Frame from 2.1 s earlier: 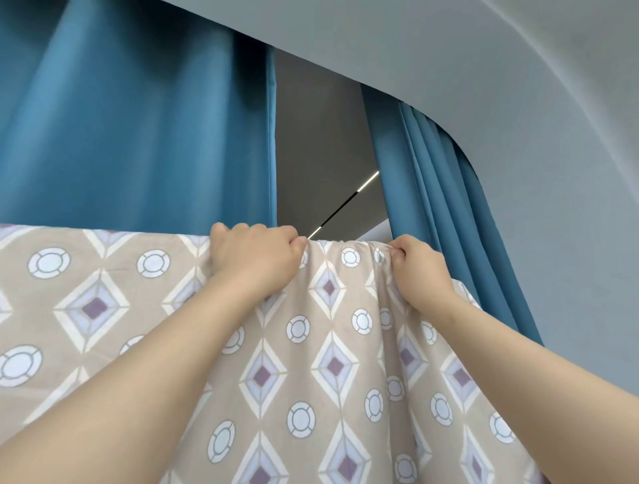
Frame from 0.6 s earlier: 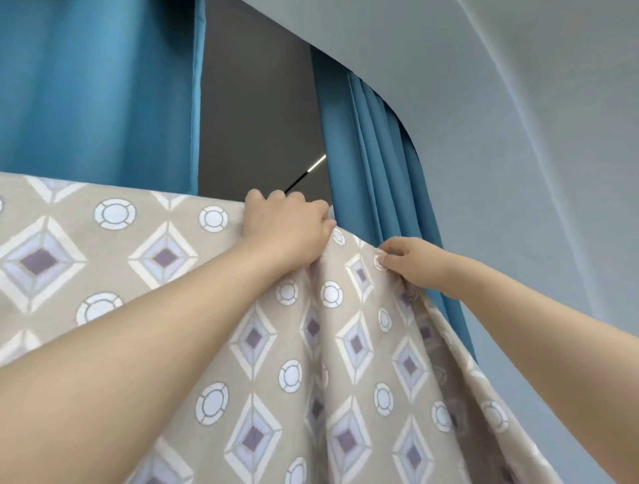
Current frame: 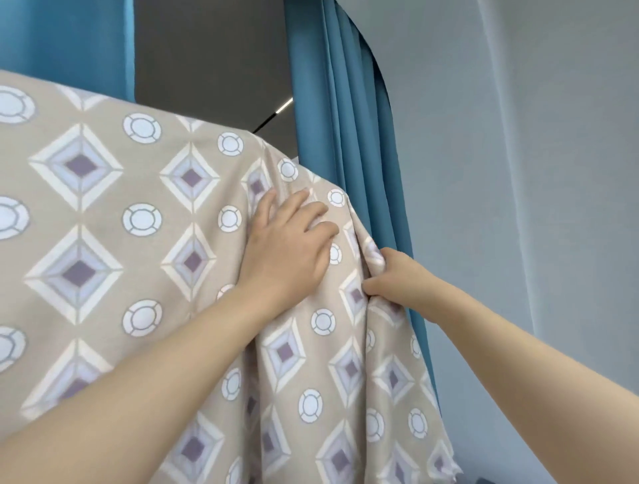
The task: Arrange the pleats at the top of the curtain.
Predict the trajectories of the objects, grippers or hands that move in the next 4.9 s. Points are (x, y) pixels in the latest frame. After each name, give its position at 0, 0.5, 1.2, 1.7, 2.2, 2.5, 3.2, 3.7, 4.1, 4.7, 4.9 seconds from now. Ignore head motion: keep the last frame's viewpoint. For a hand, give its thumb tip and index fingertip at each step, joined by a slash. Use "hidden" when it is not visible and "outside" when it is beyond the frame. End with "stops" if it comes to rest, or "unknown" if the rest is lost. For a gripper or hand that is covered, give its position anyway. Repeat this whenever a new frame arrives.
beige diamond-patterned curtain: (210, 289) (212, 379) (260, 476) outside outside outside outside outside outside outside outside
left hand: (323, 241)/(325, 241) (352, 377)/(351, 373) outside/(482, 396) outside/(625, 412) (588, 470)/(589, 430) (530, 469)/(541, 442) outside (626, 470)/(638, 412) outside/(299, 463) outside outside
right hand: (363, 285)/(366, 273) (492, 358)/(485, 367) (624, 300)/(605, 329) outside outside outside outside outside outside outside outside

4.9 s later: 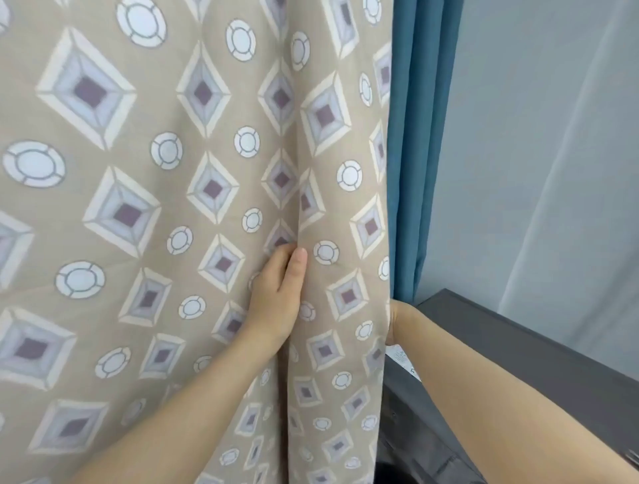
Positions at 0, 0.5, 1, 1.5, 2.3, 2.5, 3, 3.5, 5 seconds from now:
beige diamond-patterned curtain: (195, 239) (210, 268) (214, 267) (200, 308) (68, 429) (68, 429) (68, 429) (68, 429) hidden
left hand: (301, 246)/(315, 251) (338, 303)/(324, 305) (358, 328)/(363, 323) (317, 382)/(325, 385) outside outside unknown
right hand: (341, 308)/(344, 326) (376, 354)/(365, 340) (383, 301)/(361, 310) (376, 382)/(378, 376) (317, 482)/outside outside unknown

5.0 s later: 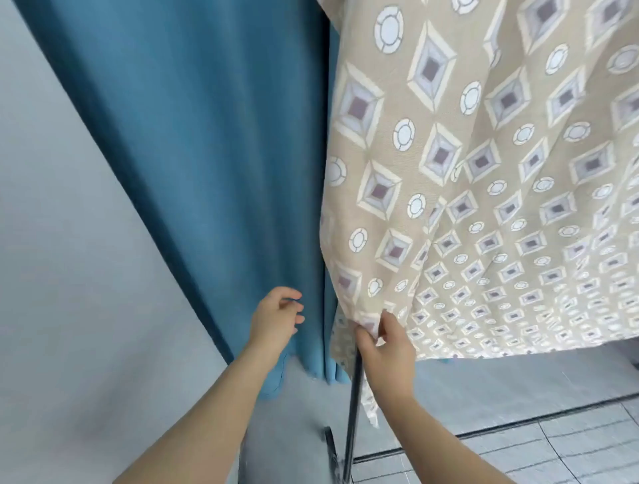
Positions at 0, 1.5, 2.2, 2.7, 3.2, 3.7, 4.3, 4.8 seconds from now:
beige diamond-patterned curtain: (479, 180) (489, 169) (433, 187) (434, 173) (436, 167) (449, 198) (551, 206) (551, 206)
left hand: (289, 304)/(303, 295) (314, 256)/(311, 260) (232, 284)/(245, 287) (139, 187)/(161, 185) (193, 196)/(192, 183) (278, 261)/(247, 259) (382, 358)/(373, 375) (554, 430)/(567, 441)
right hand: (357, 323)/(361, 327) (390, 324)/(386, 337) (227, 318)/(223, 321) (288, 314)/(278, 302) (305, 304)/(297, 300) (327, 338)/(316, 339) (390, 388)/(382, 388) outside/(583, 479)

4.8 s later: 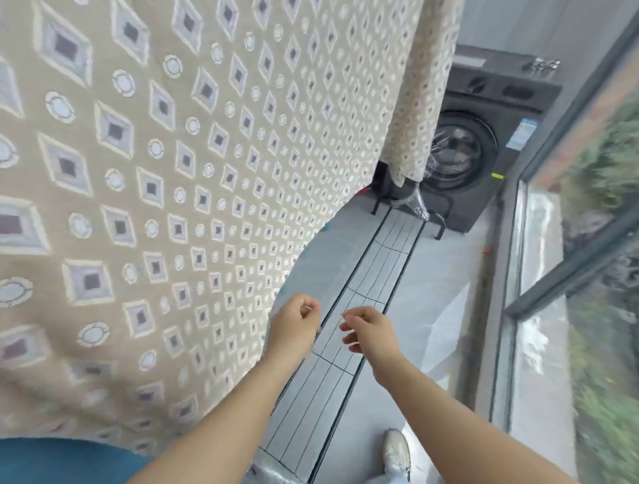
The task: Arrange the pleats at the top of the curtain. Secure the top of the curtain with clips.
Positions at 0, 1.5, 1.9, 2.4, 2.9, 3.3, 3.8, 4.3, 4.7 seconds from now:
silver metal clip: hidden (524, 65) (524, 65) (524, 65) (529, 67) (514, 70) (503, 46) (474, 33) (473, 3)
silver metal clip: hidden (535, 64) (535, 64) (535, 64) (535, 64) (531, 62) (518, 41) (496, 34) (491, 13)
silver metal clip: hidden (546, 61) (546, 61) (546, 61) (544, 59) (533, 68) (519, 50) (501, 42) (494, 15)
left hand: (315, 305)/(320, 307) (477, 119)/(483, 115) (501, 80)/(507, 78) (509, 60)/(514, 56) (529, 63)/(535, 55) (519, 63)/(514, 64) (513, 41)/(511, 43) (488, 27)/(488, 28) outside
right hand: (346, 320)/(341, 320) (498, 125)/(498, 121) (519, 86)/(518, 83) (528, 68)/(526, 64) (548, 56)/(550, 52) (534, 64)/(538, 60) (515, 49)/(521, 45) (505, 24)/(503, 32) outside/(499, 5)

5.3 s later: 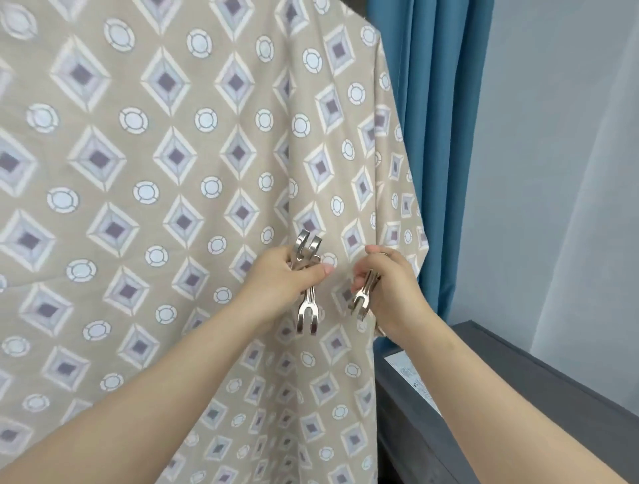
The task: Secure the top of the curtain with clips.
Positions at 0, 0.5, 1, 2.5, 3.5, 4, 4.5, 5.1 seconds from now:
beige diamond-patterned curtain: (200, 239) (200, 239) (200, 239) (266, 118) (264, 126) (261, 122) (254, 113) (247, 117)
silver metal clip: (304, 253) (290, 149) (282, 26) (325, 18) (324, 50) (320, 48) outside (283, 1)
silver metal clip: (308, 305) (282, 199) (282, 90) (296, 66) (302, 104) (300, 104) (297, 63) (268, 62)
silver metal clip: (364, 293) (336, 202) (352, 79) (364, 95) (391, 111) (386, 79) (373, 76) (363, 83)
left hand: (336, 264)/(323, 262) (317, 160)/(297, 161) (306, 35)/(292, 30) (328, 33)/(318, 26) (332, 55)/(327, 40) (330, 55)/(323, 43) (322, 15)/outside (282, 20)/outside
right hand: (358, 263)/(362, 252) (339, 126)/(327, 161) (382, 20)/(358, 42) (382, 23)/(359, 72) (438, 62)/(398, 92) (413, 72)/(400, 80) (399, 65)/(387, 77) (384, 81)/(375, 86)

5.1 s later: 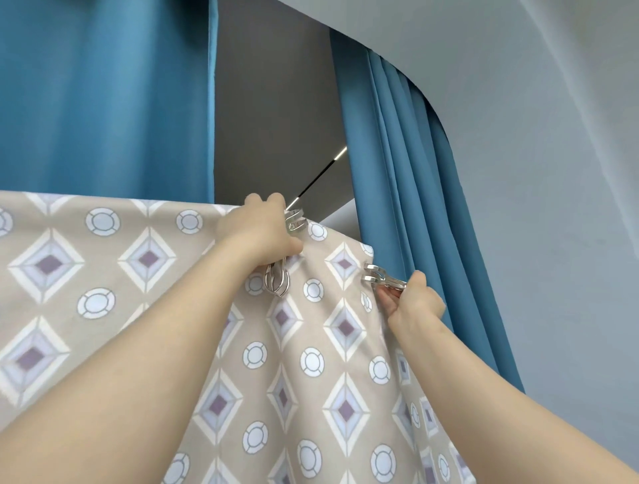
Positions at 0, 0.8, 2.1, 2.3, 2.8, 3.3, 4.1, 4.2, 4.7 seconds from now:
beige diamond-patterned curtain: (250, 349) (231, 352) outside outside outside outside outside outside outside
silver metal clip: (277, 276) (294, 290) hidden hidden hidden hidden hidden hidden hidden
silver metal clip: (384, 279) (384, 252) hidden hidden hidden hidden hidden hidden hidden
left hand: (293, 238)/(279, 209) (301, 225)/(300, 200) unknown
right hand: (409, 277)/(402, 283) (407, 234)/(404, 258) unknown

